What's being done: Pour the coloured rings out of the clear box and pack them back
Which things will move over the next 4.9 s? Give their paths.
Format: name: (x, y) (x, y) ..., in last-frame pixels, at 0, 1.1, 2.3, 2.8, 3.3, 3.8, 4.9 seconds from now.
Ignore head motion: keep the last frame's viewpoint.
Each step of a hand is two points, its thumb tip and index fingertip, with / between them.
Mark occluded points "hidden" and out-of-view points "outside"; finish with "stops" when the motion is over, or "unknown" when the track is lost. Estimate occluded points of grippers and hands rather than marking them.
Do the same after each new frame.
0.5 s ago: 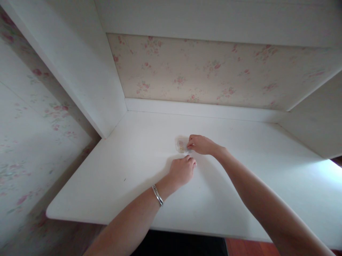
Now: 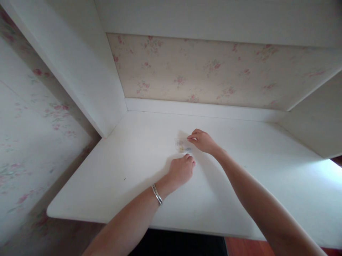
clear plastic box: (184, 146) (184, 146) (184, 146) (184, 145) (189, 152) (187, 154) (187, 155)
clear plastic lid: hidden (223, 150) (214, 146) (211, 144) (193, 147) (189, 151) (188, 153)
left hand: (194, 163)/(193, 165) (188, 138)/(188, 140) (179, 147)/(179, 143) (182, 149)/(182, 139) (185, 155)/(187, 152) (189, 164)/(184, 149) (189, 165)/(184, 146)
right hand: (190, 139)/(187, 140) (201, 164)/(199, 167) (207, 143)/(206, 142) (220, 146)/(215, 146) (203, 146)/(202, 142) (199, 151)/(196, 149) (196, 152)/(194, 148)

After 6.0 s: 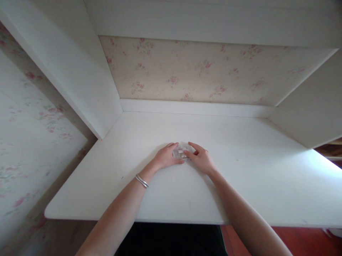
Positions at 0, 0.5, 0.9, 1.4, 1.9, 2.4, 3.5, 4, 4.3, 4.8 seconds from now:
right hand: (186, 151)/(189, 143) (187, 151)/(189, 145) (186, 151)/(188, 145) (192, 151)/(189, 146) (194, 157)/(188, 145) (194, 157)/(188, 145) (187, 157)/(187, 144) stops

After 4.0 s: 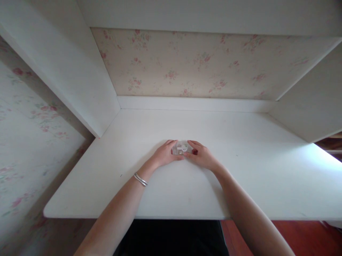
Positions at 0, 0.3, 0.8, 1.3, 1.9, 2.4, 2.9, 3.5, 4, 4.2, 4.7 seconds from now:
clear plastic box: (182, 149) (182, 148) (181, 149) (182, 149) (181, 149) (207, 137) (221, 138) (240, 140) stops
clear plastic lid: (182, 146) (182, 146) (181, 147) (182, 147) (181, 147) (207, 135) (221, 136) (240, 139) stops
left hand: (183, 159)/(179, 141) (184, 159)/(179, 142) (184, 159)/(178, 141) (182, 156)/(179, 141) (182, 160)/(178, 143) (180, 151)/(178, 141) (179, 151)/(180, 150) (178, 150)/(179, 144) (174, 154)/(177, 150) (175, 153)/(179, 149) (174, 154)/(181, 152)
right hand: (185, 154)/(186, 141) (186, 154)/(186, 142) (186, 153)/(187, 142) (191, 150)/(187, 142) (187, 148)/(188, 141) (209, 135)/(211, 131) unknown

